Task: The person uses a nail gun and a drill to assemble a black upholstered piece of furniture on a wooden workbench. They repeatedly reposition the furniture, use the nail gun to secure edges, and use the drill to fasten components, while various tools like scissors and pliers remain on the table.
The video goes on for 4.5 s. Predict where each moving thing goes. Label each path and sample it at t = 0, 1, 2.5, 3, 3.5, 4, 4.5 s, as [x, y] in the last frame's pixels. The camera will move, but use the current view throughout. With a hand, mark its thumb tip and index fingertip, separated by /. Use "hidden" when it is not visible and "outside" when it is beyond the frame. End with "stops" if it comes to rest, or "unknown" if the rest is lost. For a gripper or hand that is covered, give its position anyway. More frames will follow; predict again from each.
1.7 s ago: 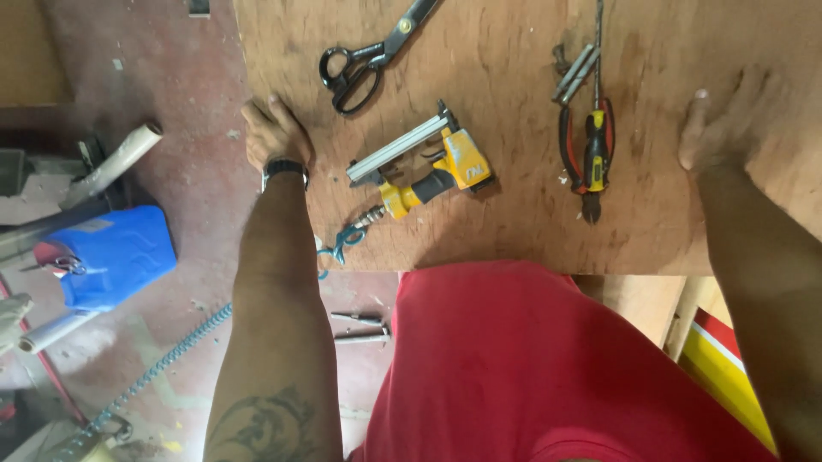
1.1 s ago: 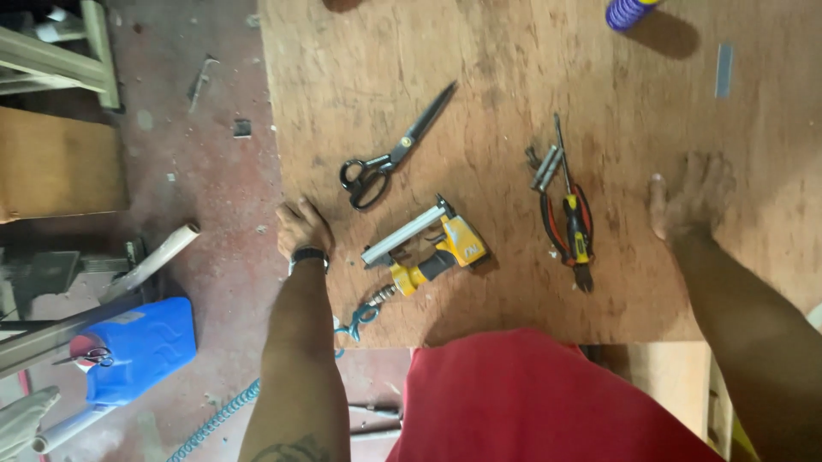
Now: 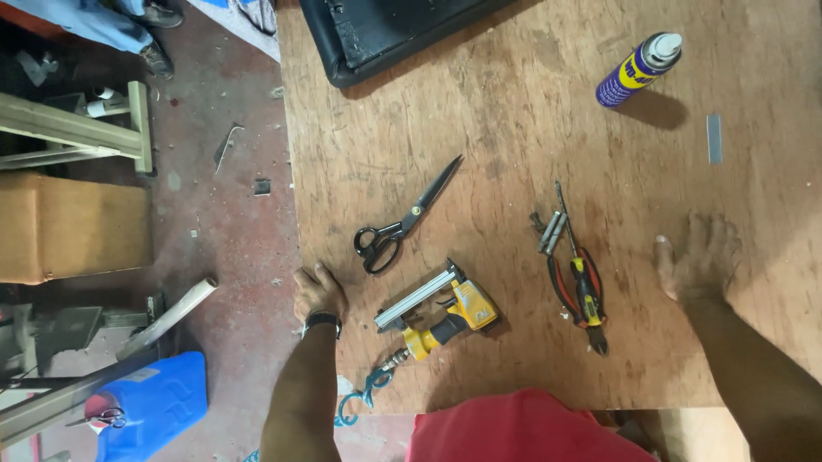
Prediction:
black upholstered seat cushion: [398, 28] [398, 28] [398, 28] [398, 28] outside [400, 13] [400, 13]
left hand: [316, 263]/[312, 278] [317, 264]/[315, 281] [317, 264]/[312, 280] [343, 109]/[307, 103] [357, 88]/[319, 72] [357, 153]/[318, 127] [373, 194]/[304, 159]
right hand: [663, 243]/[696, 216] [664, 243]/[699, 216] [663, 241]/[695, 215] [511, 144]/[528, 126] outside [526, 145]/[528, 114] [549, 169]/[559, 139]

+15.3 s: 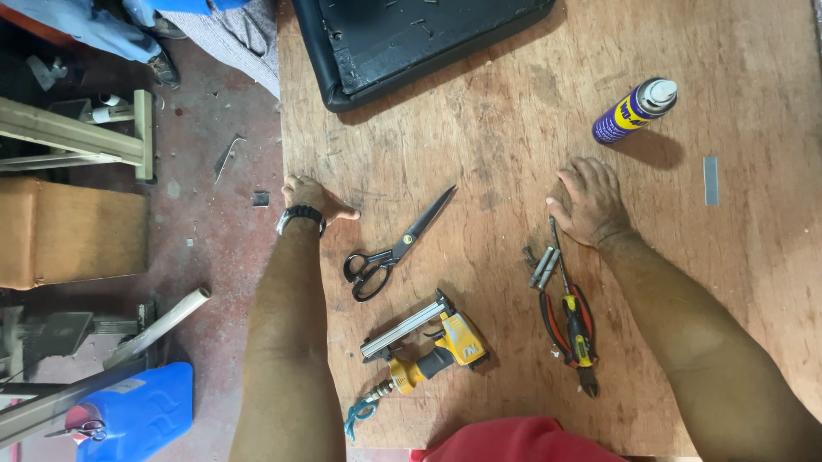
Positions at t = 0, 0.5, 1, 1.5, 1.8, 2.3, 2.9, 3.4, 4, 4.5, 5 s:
left hand: [369, 218]/[305, 191] [370, 218]/[304, 185] [370, 218]/[303, 185] [369, 217]/[303, 185] [371, 219]/[302, 183] [359, 218]/[303, 179] [357, 226]/[301, 172] [362, 227]/[297, 178] stops

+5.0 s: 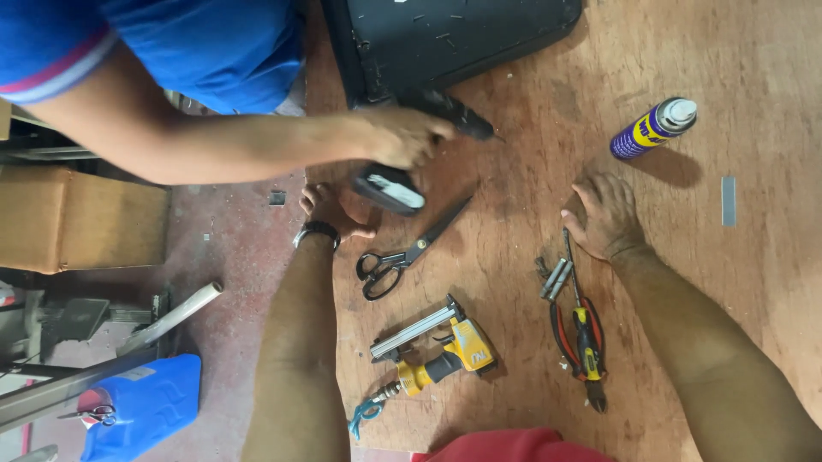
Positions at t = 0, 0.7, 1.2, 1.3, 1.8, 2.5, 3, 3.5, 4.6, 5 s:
left hand: [377, 232]/[319, 184] [376, 235]/[311, 207] stops

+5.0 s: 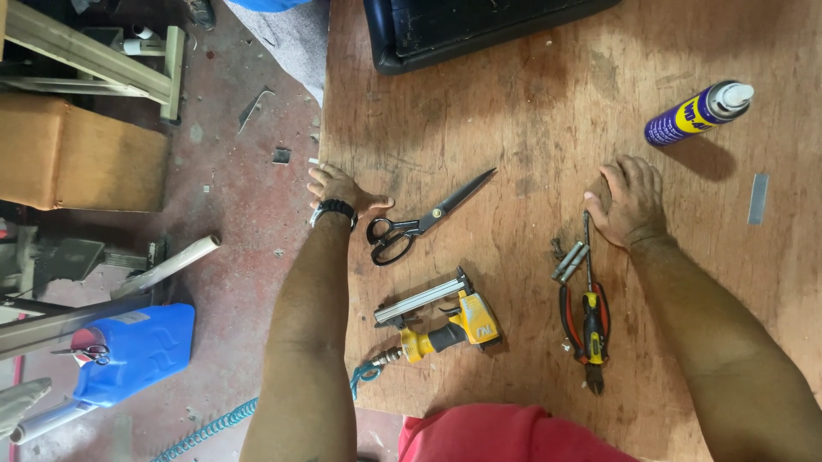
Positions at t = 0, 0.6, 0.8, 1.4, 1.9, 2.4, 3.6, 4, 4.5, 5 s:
black upholstered seat cushion: [473, 23] [473, 23] [473, 23] [473, 23] [473, 23] outside outside outside outside outside
left hand: [395, 202]/[322, 166] [394, 203]/[323, 166] [395, 203]/[323, 167] [393, 202]/[324, 166] [476, 46]/[430, 7] [472, 35]/outside [425, 21]/[391, 2] outside outside [453, 61]/outside
right hand: [584, 193]/[603, 167] [585, 193]/[602, 167] [586, 193]/[603, 167] [587, 191]/[603, 166] [595, 194]/[608, 167] stops

